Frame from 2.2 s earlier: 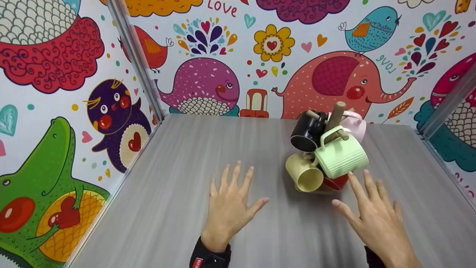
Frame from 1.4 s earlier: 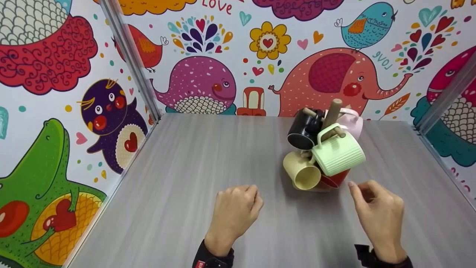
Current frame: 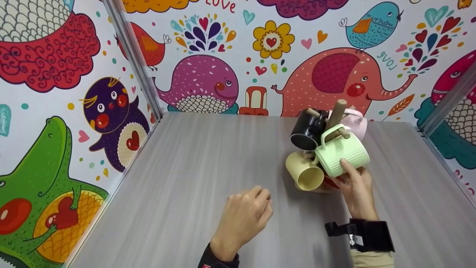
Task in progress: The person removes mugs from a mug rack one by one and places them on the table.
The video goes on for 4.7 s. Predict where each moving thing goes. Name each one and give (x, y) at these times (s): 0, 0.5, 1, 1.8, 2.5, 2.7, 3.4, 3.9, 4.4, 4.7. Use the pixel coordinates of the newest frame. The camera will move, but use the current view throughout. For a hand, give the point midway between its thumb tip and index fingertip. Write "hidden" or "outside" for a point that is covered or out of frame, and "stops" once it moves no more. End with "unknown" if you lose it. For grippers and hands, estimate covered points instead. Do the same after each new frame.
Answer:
light green ribbed mug: (342, 154) (342, 154) (343, 154) (347, 154) (355, 156) (355, 160) (341, 173) (324, 178) (315, 183) (312, 185)
left hand: (266, 207) (291, 211) (308, 215) (307, 219) (300, 212) (300, 210) (297, 198) (288, 181) (289, 183) (288, 188)
right hand: (344, 163) (344, 161) (341, 159) (346, 159) (354, 162) (354, 166) (341, 180) (326, 185) (318, 189) (315, 191)

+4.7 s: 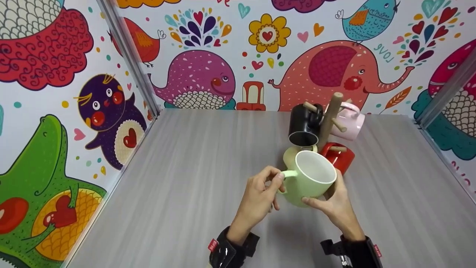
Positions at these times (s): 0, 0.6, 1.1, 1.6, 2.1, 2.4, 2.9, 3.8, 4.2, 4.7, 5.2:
light green ribbed mug: (309, 179) (304, 183) (293, 176) (262, 158) (244, 155) (235, 152) (220, 149) (205, 150) (201, 151) (200, 154) (197, 154)
left hand: (285, 182) (281, 193) (270, 188) (246, 177) (232, 173) (226, 170) (214, 165) (202, 166) (199, 166) (198, 168) (192, 170)
right hand: (312, 184) (306, 188) (317, 179) (329, 180) (330, 183) (330, 185) (337, 183) (345, 182) (347, 181) (346, 179) (345, 174)

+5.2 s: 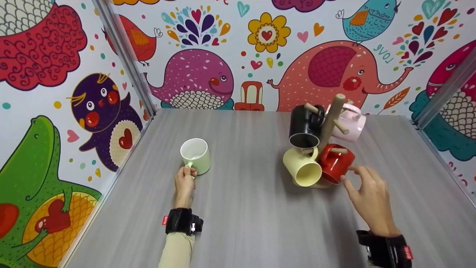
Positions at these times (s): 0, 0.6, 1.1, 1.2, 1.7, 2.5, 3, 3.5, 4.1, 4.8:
pink mug: (349, 124) (349, 124) (349, 124) (349, 124) (348, 124) (346, 124) (345, 124) (348, 121) (347, 115) (365, 114)
left hand: (191, 172) (191, 173) (191, 173) (191, 173) (191, 173) (185, 171) (203, 168) (214, 172) (212, 174) (216, 175)
right hand: (346, 177) (360, 151) (363, 122) (362, 119) (352, 111) (351, 113) (351, 113) (357, 111) (358, 115) (381, 120)

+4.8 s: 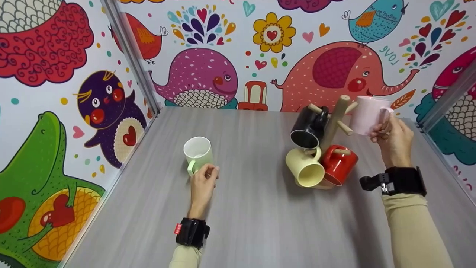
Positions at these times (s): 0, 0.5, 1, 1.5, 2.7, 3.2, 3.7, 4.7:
pink mug: (370, 116) (378, 118) (381, 119) (384, 125) (383, 145) (365, 153) (345, 158) (320, 166)
left hand: (219, 174) (227, 177) (233, 176) (235, 175) (238, 173) (242, 175) (249, 176) (260, 178)
right hand: (386, 122) (394, 129) (402, 137) (408, 147) (416, 175) (400, 182) (381, 183) (355, 189)

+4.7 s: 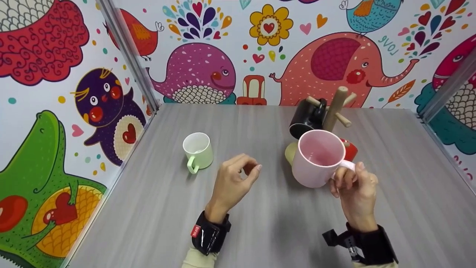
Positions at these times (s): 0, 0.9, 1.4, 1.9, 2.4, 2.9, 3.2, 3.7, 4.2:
pink mug: (318, 158) (303, 164) (297, 167) (290, 168) (288, 169) (267, 161) (258, 158) (251, 155) (243, 153)
left hand: (259, 172) (285, 171) (290, 171) (289, 174) (287, 174) (267, 163) (259, 161) (252, 159) (243, 158)
right hand: (354, 180) (337, 185) (331, 186) (325, 188) (320, 186) (337, 168) (351, 166) (357, 167) (359, 168)

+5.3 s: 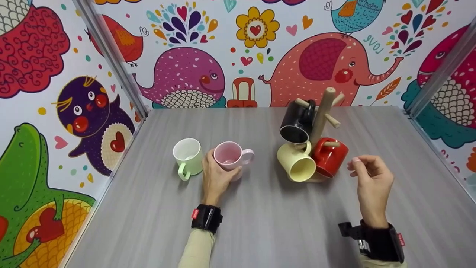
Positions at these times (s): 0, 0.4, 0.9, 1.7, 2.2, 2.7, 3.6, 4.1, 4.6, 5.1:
black mug: (297, 122) (297, 122) (297, 122) (297, 122) (297, 122) (297, 122) (295, 120) (295, 119) (296, 115) (293, 108)
left hand: (228, 162) (224, 163) (224, 164) (224, 163) (222, 164) (222, 164) (221, 164) (222, 162) (218, 150) (221, 148)
right hand: (354, 162) (340, 153) (324, 146) (310, 134) (307, 130) (305, 125) (304, 118) stops

